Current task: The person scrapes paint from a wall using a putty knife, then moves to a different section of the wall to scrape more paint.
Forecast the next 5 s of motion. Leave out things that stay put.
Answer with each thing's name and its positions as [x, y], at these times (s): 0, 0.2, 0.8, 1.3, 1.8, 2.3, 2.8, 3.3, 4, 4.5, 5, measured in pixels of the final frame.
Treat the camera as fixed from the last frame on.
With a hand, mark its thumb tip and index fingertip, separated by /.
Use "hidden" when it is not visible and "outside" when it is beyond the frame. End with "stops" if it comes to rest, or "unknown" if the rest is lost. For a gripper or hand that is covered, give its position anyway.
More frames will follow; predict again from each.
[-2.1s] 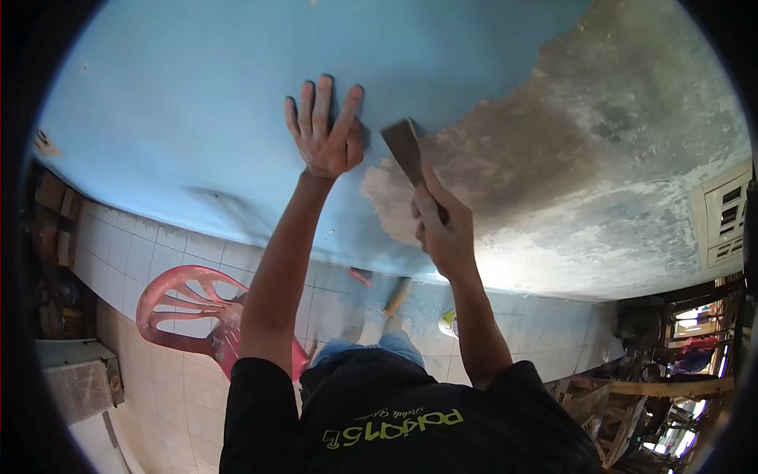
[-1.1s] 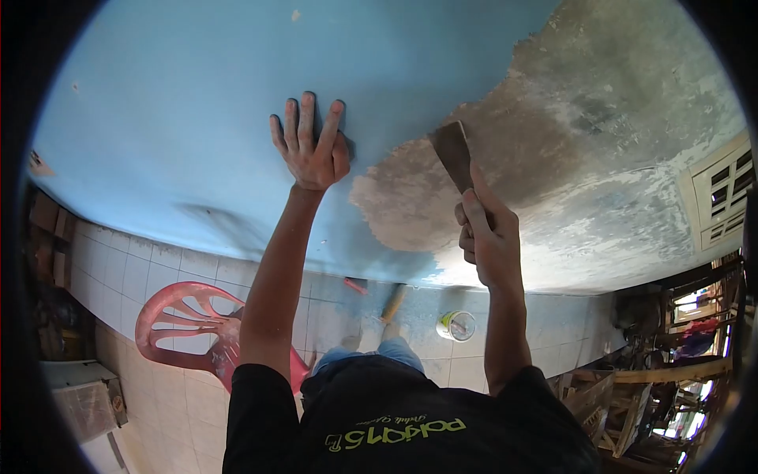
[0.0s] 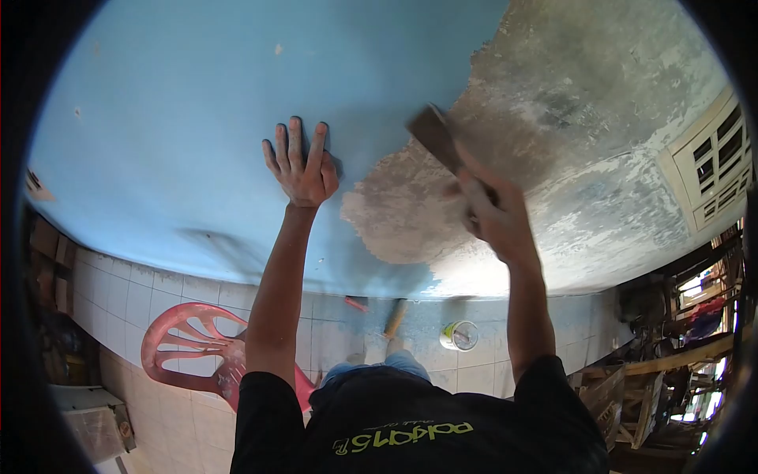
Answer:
metal putty knife with dark handle: [451, 158] [470, 152] [502, 145] [496, 144] [487, 147] [472, 152] [490, 159] [504, 154] [515, 110] [554, 104] [520, 128]
right hand: [468, 178]/[459, 151] [485, 176]/[478, 144] [522, 170]/[513, 136] [520, 174]/[510, 138] [507, 175]/[501, 143] [490, 182]/[488, 152] [496, 176]/[494, 144] [518, 181]/[513, 150] [535, 135]/[519, 109] [575, 135]/[561, 105] [530, 158]/[534, 119]

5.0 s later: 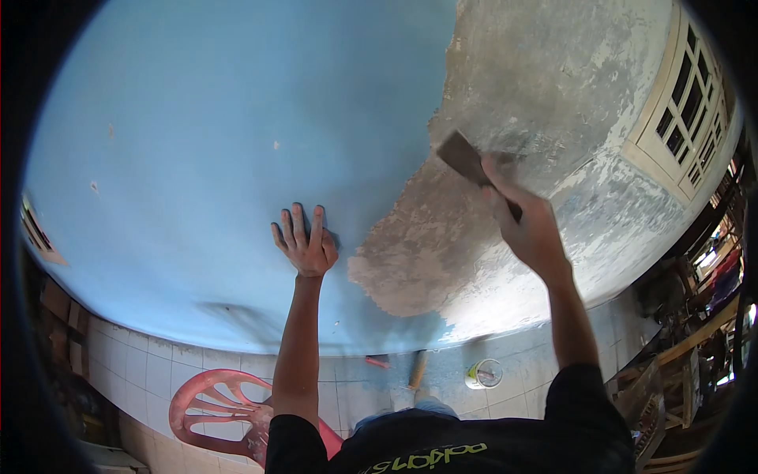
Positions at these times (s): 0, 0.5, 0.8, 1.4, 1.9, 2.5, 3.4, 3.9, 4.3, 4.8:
metal putty knife with dark handle: [478, 174] [429, 267] [410, 288] [378, 303] [394, 303] [388, 302] [388, 301] [369, 302] [381, 299] [370, 302]
right hand: [492, 197]/[488, 164] [433, 277]/[427, 277] [416, 302]/[410, 288] [383, 307]/[377, 301] [395, 310]/[390, 302] [390, 309]/[385, 301] [389, 309]/[383, 297] [378, 311]/[371, 301] [386, 308]/[381, 298] [375, 310]/[371, 299]

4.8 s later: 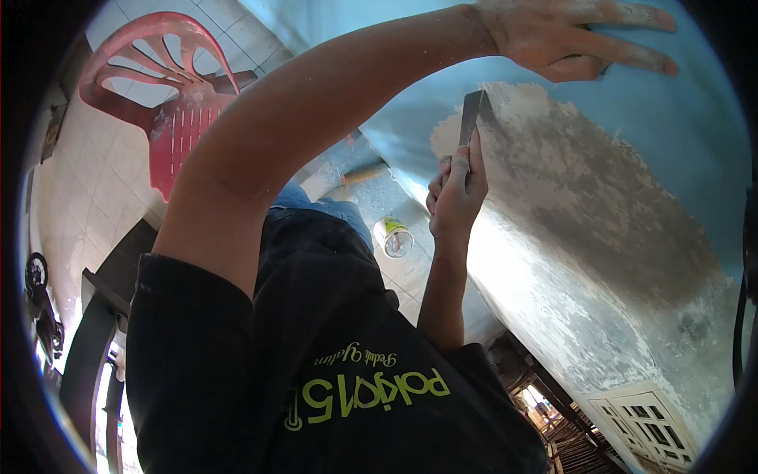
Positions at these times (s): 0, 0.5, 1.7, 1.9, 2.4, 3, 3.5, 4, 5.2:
metal putty knife with dark handle: [467, 135] [480, 127] [469, 154] [458, 146] [459, 142] [463, 152] [457, 153] [455, 169] [469, 214]
right hand: [461, 152]/[468, 130] [477, 156]/[481, 132] [465, 167]/[470, 145] [454, 160]/[461, 140] [456, 153]/[458, 133] [459, 162]/[458, 146] [450, 160]/[452, 146] [445, 185]/[456, 169] unknown

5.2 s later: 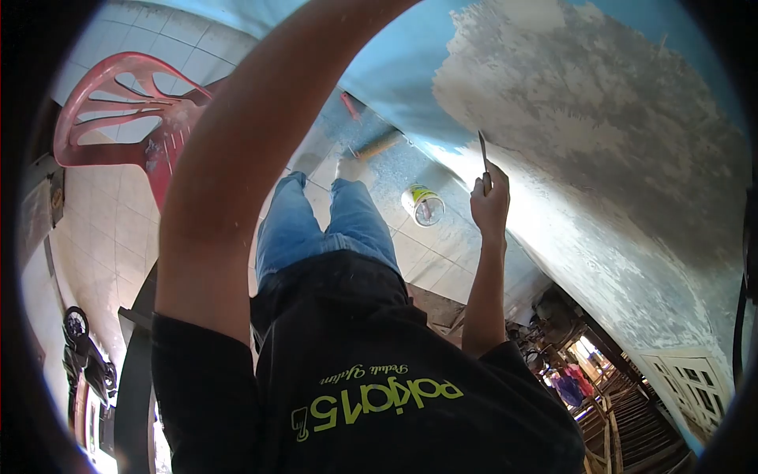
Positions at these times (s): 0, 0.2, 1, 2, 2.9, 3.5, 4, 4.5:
metal putty knife with dark handle: [495, 170] [498, 176] [492, 180] [473, 168] [469, 169] [455, 158] [452, 183] [455, 159]

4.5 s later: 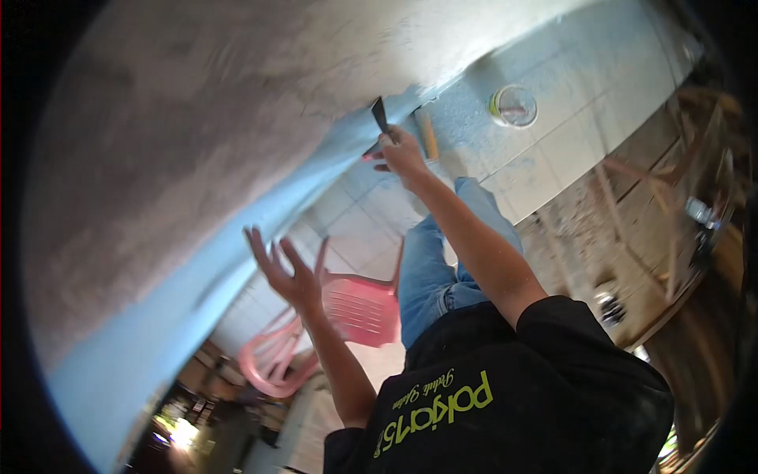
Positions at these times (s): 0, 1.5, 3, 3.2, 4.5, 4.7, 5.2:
left hand: [280, 239]/[249, 229] [199, 220]/[118, 242] [199, 221]/[117, 242] [197, 224]/[117, 245] [206, 217]/[120, 238] [202, 218]/[117, 242] [210, 214]/[121, 240]
right hand: [381, 135]/[379, 129] [392, 120]/[396, 111] [390, 130]/[387, 123] [391, 125]/[389, 118] [387, 133]/[384, 123] stops

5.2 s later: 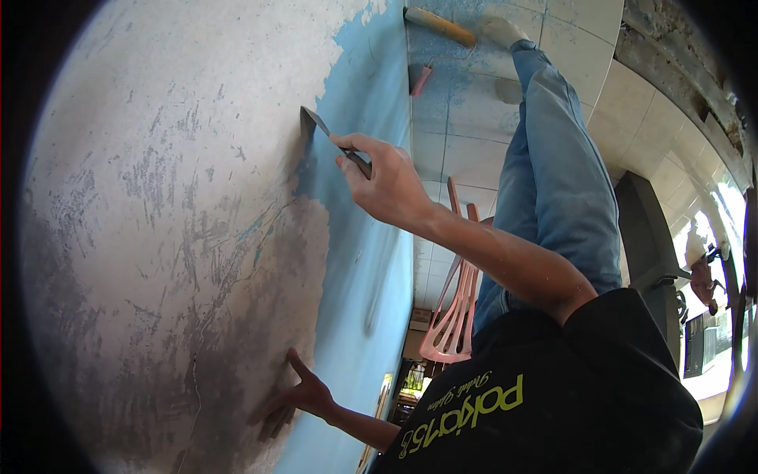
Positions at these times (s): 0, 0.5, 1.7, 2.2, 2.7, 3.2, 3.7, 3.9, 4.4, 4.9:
metal putty knife with dark handle: [338, 142] [343, 126] [334, 144] [322, 188] [327, 179] [328, 192] [327, 183] [331, 170] [327, 199] [342, 142]
left hand: [292, 349]/[255, 420] [293, 350]/[257, 417] [292, 352]/[258, 408] [292, 351]/[260, 401] [292, 351]/[258, 411] [293, 350]/[257, 409] [293, 351]/[257, 412] [292, 353]/[258, 414] [291, 350]/[258, 404] [291, 353]/[258, 415]
right hand: [342, 164]/[338, 144] [344, 147]/[341, 129] [338, 164]/[335, 142] [330, 197]/[325, 175] [333, 204]/[328, 182] [333, 202]/[327, 179] [334, 203]/[330, 182] [336, 200]/[331, 180] [335, 211]/[329, 187] [343, 174]/[337, 154]

